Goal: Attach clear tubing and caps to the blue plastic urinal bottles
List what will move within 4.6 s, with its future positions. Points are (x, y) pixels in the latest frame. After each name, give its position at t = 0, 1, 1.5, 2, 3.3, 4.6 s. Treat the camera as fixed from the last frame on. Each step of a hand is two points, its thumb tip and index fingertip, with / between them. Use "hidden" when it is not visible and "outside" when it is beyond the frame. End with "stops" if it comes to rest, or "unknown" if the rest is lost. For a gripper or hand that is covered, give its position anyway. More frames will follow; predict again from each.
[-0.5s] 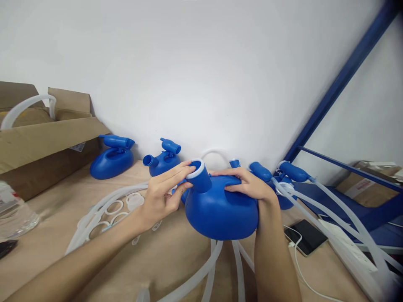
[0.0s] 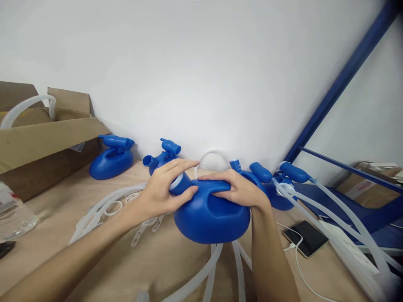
blue plastic urinal bottle: (212, 211) (220, 221) (248, 210) (238, 208) (221, 205) (221, 205)
blue funnel receiver with hook: (185, 192) (185, 192) (185, 192) (185, 192) (181, 175) (172, 183)
white sealing ring: (120, 220) (120, 220) (120, 220) (120, 220) (161, 158) (143, 178)
white bottle neck ring: (176, 180) (184, 198) (213, 177) (220, 171) hidden (209, 170)
left hand: (196, 186)/(199, 162) (203, 209)/(207, 168) (115, 210)/(123, 207) unknown
right hand: (208, 193)/(194, 179) (215, 201)/(199, 186) (235, 190)/(230, 177) (226, 181)/(226, 170) (187, 190)/(184, 160) unknown

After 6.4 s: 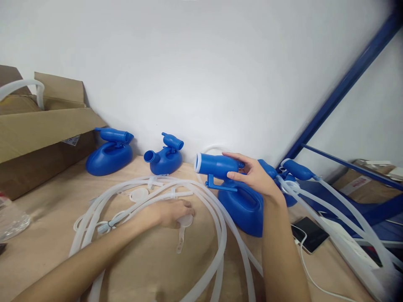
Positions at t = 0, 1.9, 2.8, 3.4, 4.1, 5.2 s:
blue funnel receiver with hook: (219, 168) (188, 183) (185, 182) (187, 194) (188, 195) (189, 198)
clear cap with strap: (184, 223) (180, 184) (186, 166) (185, 173) (178, 181) (173, 188)
left hand: (177, 224)/(193, 219) (163, 183)/(179, 164) (177, 167)/(182, 169) (187, 169)/(179, 183) (182, 177)/(178, 187) (187, 184)/(191, 187)
right hand: (223, 173)/(221, 154) (202, 166)/(190, 176) (200, 162)/(186, 156) (190, 172)/(186, 172) (188, 183)/(189, 176) (193, 184)/(201, 180)

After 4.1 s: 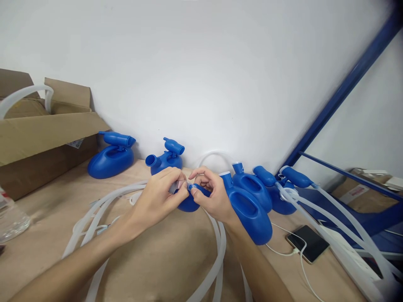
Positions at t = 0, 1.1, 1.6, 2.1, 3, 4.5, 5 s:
blue plastic urinal bottle: (249, 214) (249, 214) (249, 214) (249, 214) (241, 207) (199, 221) (198, 226)
blue funnel receiver with hook: (190, 200) (190, 202) (169, 194) (176, 220) (176, 220) hidden hidden
clear tubing with lid: (221, 253) (221, 253) (221, 253) (220, 256) (222, 262) (127, 252) (109, 247)
clear cap with strap: (180, 185) (175, 192) (156, 176) (164, 207) (164, 207) hidden hidden
left hand: (184, 182)/(180, 191) (188, 189)/(192, 192) (174, 184)/(165, 180) (182, 187)/(177, 197) (171, 166)/(169, 162) (189, 193)/(190, 163) (182, 185)/(179, 150)
right hand: (190, 188)/(190, 181) (194, 189)/(202, 185) (196, 187)/(193, 176) (185, 200)/(185, 195) (235, 191)/(236, 181) (209, 207)/(191, 188) (208, 201)/(190, 178)

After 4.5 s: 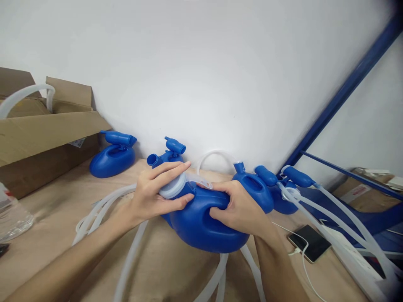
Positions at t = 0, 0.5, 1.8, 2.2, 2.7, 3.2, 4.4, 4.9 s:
blue plastic urinal bottle: (207, 220) (205, 222) (208, 220) (204, 216) (200, 215) (207, 218) (200, 218) (202, 217)
clear tubing with lid: (133, 250) (117, 245) (118, 188) (123, 177) (104, 173) (91, 184) (98, 191) (102, 188)
left hand: (193, 192)/(194, 162) (187, 184)/(183, 149) (190, 180)/(176, 160) (193, 179)/(187, 143) (191, 180)/(189, 150) (192, 174)/(185, 153) (187, 172)/(179, 156) (187, 171)/(179, 159)
right hand: (212, 206)/(195, 187) (212, 200)/(193, 177) (212, 198)/(197, 170) (203, 195)/(194, 170) (201, 199)/(192, 174) (203, 177)/(190, 167) (189, 183)/(179, 176) (190, 182)/(181, 175)

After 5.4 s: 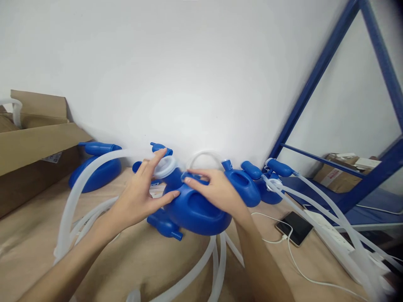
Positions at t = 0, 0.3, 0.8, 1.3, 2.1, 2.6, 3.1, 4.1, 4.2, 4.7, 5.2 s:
blue plastic urinal bottle: hidden (236, 174) (273, 158) (237, 189) (210, 192) stops
blue funnel receiver with hook: (164, 224) (164, 224) (164, 224) (164, 224) (164, 224) (164, 224) (164, 224) (164, 224) (164, 224) (168, 213) (138, 172)
clear tubing with lid: (72, 200) (149, 175) (161, 196) (113, 209) (102, 244) (123, 252) (137, 248) (180, 280) (180, 294) (173, 293) (229, 237)
clear cap with strap: hidden hidden hidden (156, 205) (156, 205) (156, 205) (156, 205) (156, 205) (156, 205) (138, 188) (118, 169)
left hand: (177, 188)/(167, 148) (166, 221)/(178, 192) (167, 201)/(166, 199) (120, 147)/(110, 133) (98, 144)/(97, 143) (119, 168)/(115, 163) (108, 164)/(105, 157) (149, 197)/(149, 185) (156, 212)/(159, 196) (158, 223)/(165, 204) (135, 178)/(135, 164)
right hand: (186, 177)/(185, 169) (245, 150)/(245, 150) (306, 147)/(296, 152) (234, 163)/(236, 162) (207, 173)/(211, 168) (194, 198)/(196, 193) (194, 209)/(195, 202) (215, 192)/(217, 197) (216, 208)/(206, 196) (189, 198)/(190, 195) (201, 198)/(191, 190)

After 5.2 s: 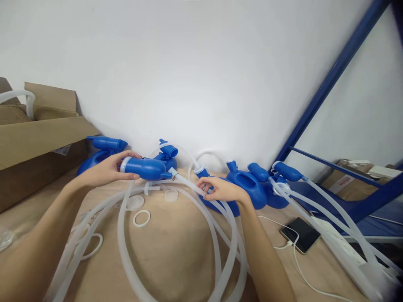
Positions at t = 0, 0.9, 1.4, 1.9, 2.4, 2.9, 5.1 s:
blue funnel receiver with hook: (147, 169) (136, 163) (135, 169) (138, 170) (104, 187) (121, 193) (149, 168)
clear tubing with lid: (233, 239) (190, 290) (193, 289) (189, 293) (145, 272) (139, 271) (144, 276)
clear cap with strap: (125, 164) (112, 159) (111, 160) (106, 161) (41, 182) hidden (109, 164)
left hand: (141, 174)/(141, 160) (131, 171)/(133, 150) (131, 171)/(132, 155) (134, 167)/(132, 154) (117, 182)/(103, 161) (141, 189)/(121, 169) (142, 157)/(135, 153)
right hand: (206, 198)/(196, 189) (207, 185)/(195, 179) (207, 187)/(192, 181) (185, 181)/(177, 181) (188, 196)/(178, 194) (201, 199)/(186, 194) (194, 172)/(188, 159)

